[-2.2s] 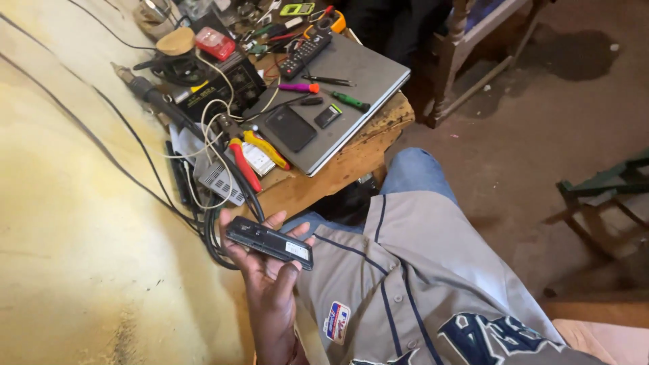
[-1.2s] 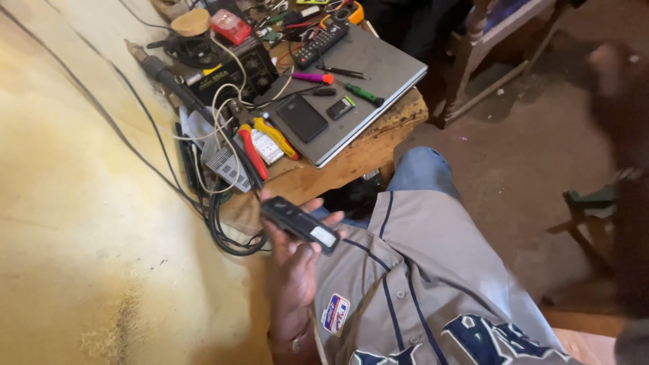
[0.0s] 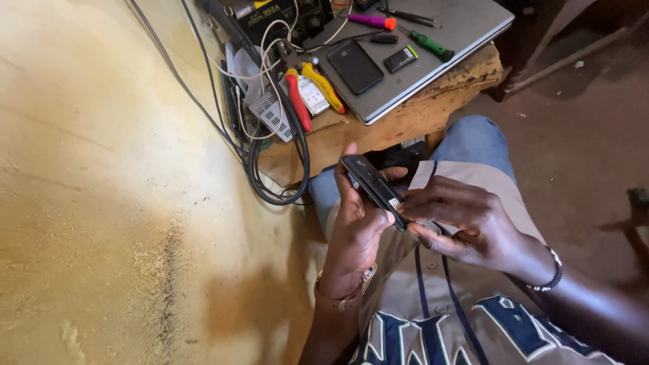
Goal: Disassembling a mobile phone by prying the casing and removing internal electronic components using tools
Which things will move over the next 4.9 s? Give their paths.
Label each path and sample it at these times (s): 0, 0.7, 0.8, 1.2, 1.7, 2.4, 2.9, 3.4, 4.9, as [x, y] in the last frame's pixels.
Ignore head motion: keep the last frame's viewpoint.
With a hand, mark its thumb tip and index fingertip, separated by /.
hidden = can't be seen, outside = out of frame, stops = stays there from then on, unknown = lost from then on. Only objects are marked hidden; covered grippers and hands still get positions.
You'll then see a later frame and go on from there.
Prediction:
black smartphone without back cover: [374, 192] [390, 200] [386, 196] [381, 192] [381, 194] [381, 195] [382, 195] [383, 198] [378, 193]
left hand: [389, 207]/[353, 146] [404, 216]/[362, 149] [404, 213]/[358, 148] [405, 211]/[352, 148] [406, 213]/[352, 146] [408, 214]/[352, 146] [408, 212]/[355, 147] [403, 217]/[356, 147] [397, 221]/[352, 154]
right hand: [410, 232]/[402, 219] [421, 236]/[412, 223] [425, 244]/[410, 223] [421, 246]/[414, 228] [424, 245]/[412, 227] [421, 241]/[412, 228] [428, 248]/[420, 234] [423, 247]/[421, 235] [413, 233]/[411, 233]

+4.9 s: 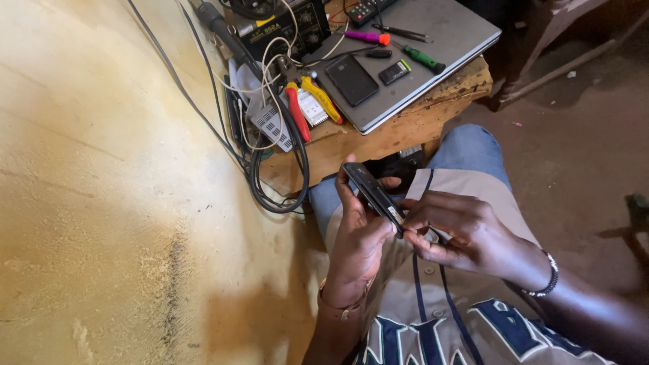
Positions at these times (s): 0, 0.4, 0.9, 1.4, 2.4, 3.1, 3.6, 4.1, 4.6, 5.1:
black smartphone without back cover: [373, 198] [376, 199] [380, 197] [375, 198] [364, 201] [370, 198] [424, 198] [419, 213] stops
left hand: [392, 225]/[348, 162] [399, 223]/[348, 161] [397, 226]/[357, 166] [388, 224]/[351, 164] [345, 244]/[341, 140] [387, 257]/[338, 151] [427, 242]/[410, 155] [415, 210]/[418, 167] [419, 213]/[425, 173] [439, 245]/[427, 180]
right hand: [404, 234]/[403, 234] [409, 237]/[406, 234] [416, 235]/[410, 234] [414, 233]/[413, 237] [435, 225]/[443, 189] [440, 214]/[439, 185] [436, 224]/[434, 167] [440, 234]/[425, 188] [436, 234]/[422, 193] [435, 241]/[424, 190]

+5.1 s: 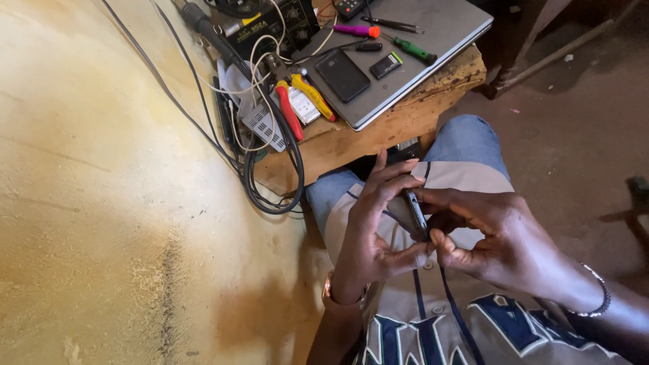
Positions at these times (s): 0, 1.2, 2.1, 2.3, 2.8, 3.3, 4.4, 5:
black smartphone without back cover: [415, 216] [405, 202] [398, 204] [399, 205] [398, 214] [414, 220] stops
left hand: [434, 247]/[419, 180] [422, 223]/[405, 172] [417, 225]/[396, 172] [416, 228]/[397, 173] [418, 231]/[392, 182] [422, 230]/[411, 186] [426, 231]/[417, 183] [421, 231]/[419, 183]
right hand: [430, 241]/[418, 189] [417, 229]/[408, 189] [421, 231]/[398, 187] [422, 231]/[400, 188] [432, 234]/[405, 188] [430, 228]/[416, 202] [429, 224]/[414, 215] [430, 226]/[416, 221]

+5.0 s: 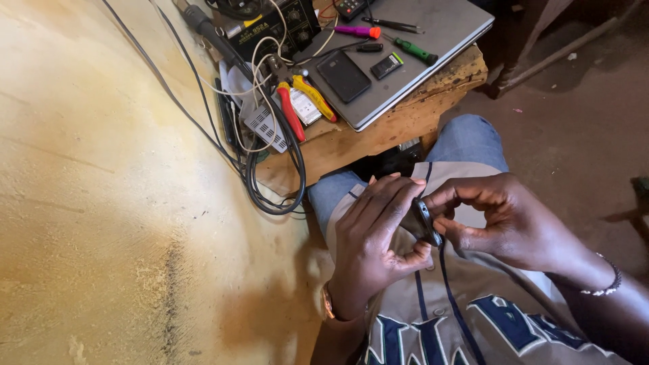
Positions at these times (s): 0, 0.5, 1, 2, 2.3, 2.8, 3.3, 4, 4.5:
black smartphone without back cover: [421, 221] [423, 221] [425, 220] [382, 205] [395, 201] [406, 222] [410, 230] [429, 256] [426, 262]
left hand: [423, 230]/[421, 183] [418, 233]/[423, 183] [415, 237]/[424, 181] [351, 183]/[368, 179] [413, 222]/[362, 152] [422, 230]/[398, 233] [424, 235]/[409, 239] [450, 285]/[425, 256] [448, 277]/[424, 244]
right hand: [432, 226]/[419, 220] [434, 229]/[419, 219] [438, 231]/[425, 216] [412, 253]/[402, 220] [420, 221]/[431, 214] [423, 270]/[432, 247] [426, 281]/[437, 253] [442, 256]/[428, 242] [432, 242]/[420, 231]

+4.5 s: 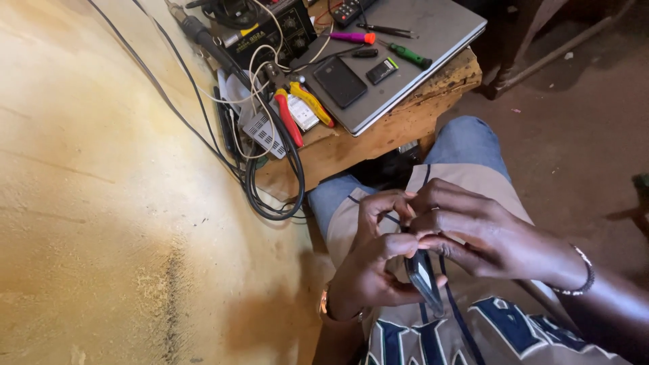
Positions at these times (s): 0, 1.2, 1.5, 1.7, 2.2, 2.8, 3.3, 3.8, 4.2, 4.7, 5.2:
black smartphone without back cover: [421, 266] [394, 232] [395, 231] [396, 231] [395, 234] [397, 256] [387, 230] [391, 234] [389, 233] [391, 232] [395, 235]
left hand: [443, 280]/[418, 247] [390, 235]/[404, 239] [391, 239]/[408, 240] [392, 239]/[413, 240] [400, 235]/[413, 241] [420, 300]/[406, 308] [399, 230]/[402, 244] [407, 234]/[406, 246] [403, 232]/[404, 242] [403, 230]/[414, 235] [412, 235]/[412, 225]
right hand: [425, 246]/[413, 235] [431, 263]/[419, 244] [430, 261]/[423, 246] [429, 259]/[432, 253] [430, 265]/[426, 260] [432, 330]/[420, 306] [422, 257]/[421, 260] [422, 266]/[423, 265] [422, 262]/[421, 264] [418, 260]/[427, 262] [428, 260]/[424, 259]

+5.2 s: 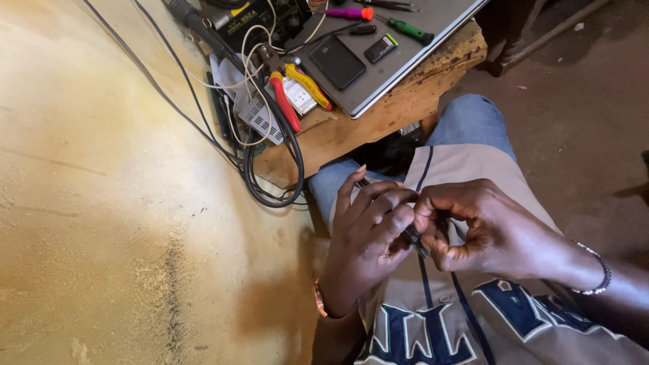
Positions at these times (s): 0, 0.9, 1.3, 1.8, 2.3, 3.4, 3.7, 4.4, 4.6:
black smartphone without back cover: [398, 220] [403, 222] [412, 225] [415, 233] [427, 237] [419, 245] [414, 241] [408, 292] [430, 285]
left hand: [416, 219]/[415, 209] [413, 226]/[400, 204] [423, 239]/[407, 203] [437, 242]/[424, 207] [443, 242]/[427, 213] [441, 269]/[420, 220] [439, 259]/[422, 213] [387, 329]/[392, 238] [430, 325]/[420, 234]
right hand: [432, 245]/[428, 244] [436, 254]/[419, 236] [440, 249]/[426, 234] [424, 237]/[444, 238] [433, 239]/[454, 240] [421, 240]/[428, 246] [420, 228]/[425, 228] [440, 246]/[428, 223] [438, 279]/[432, 245]

